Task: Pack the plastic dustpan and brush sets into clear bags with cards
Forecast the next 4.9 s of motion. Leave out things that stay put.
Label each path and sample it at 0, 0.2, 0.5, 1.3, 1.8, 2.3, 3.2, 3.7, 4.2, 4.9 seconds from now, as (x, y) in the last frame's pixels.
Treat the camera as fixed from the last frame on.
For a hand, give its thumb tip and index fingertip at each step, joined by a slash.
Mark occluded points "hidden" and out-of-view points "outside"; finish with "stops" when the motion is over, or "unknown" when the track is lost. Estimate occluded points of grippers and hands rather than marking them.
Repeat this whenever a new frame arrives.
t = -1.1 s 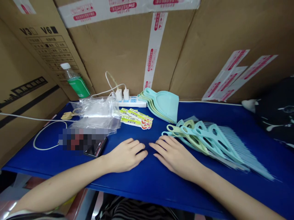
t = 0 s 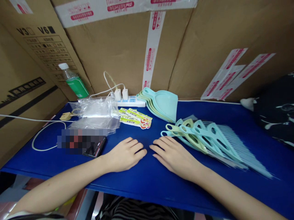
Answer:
light blue plastic dustpan: (165, 103) (165, 103) (165, 103) (165, 103) (165, 103) (165, 103) (169, 104) (169, 105) (149, 134) (150, 174)
light blue hand brush: (225, 141) (225, 141) (225, 141) (225, 141) (225, 141) (225, 141) (235, 144) (235, 141) (227, 136) (190, 181)
left hand: (141, 155)/(144, 153) (142, 154)/(142, 153) (142, 154)/(142, 153) (141, 154)/(142, 152) (142, 153)/(143, 152) (142, 153)/(145, 150) (157, 110)/(157, 111) (160, 108)/(158, 111) (136, 148)/(137, 148) (140, 198)/(144, 193)
right hand: (153, 152)/(150, 148) (153, 151)/(149, 146) (153, 152)/(150, 149) (154, 152)/(149, 147) (154, 151)/(150, 150) (173, 135)/(168, 136) (207, 133)/(207, 134) (205, 126)/(204, 130) (199, 128)/(193, 129) (165, 160)/(158, 159)

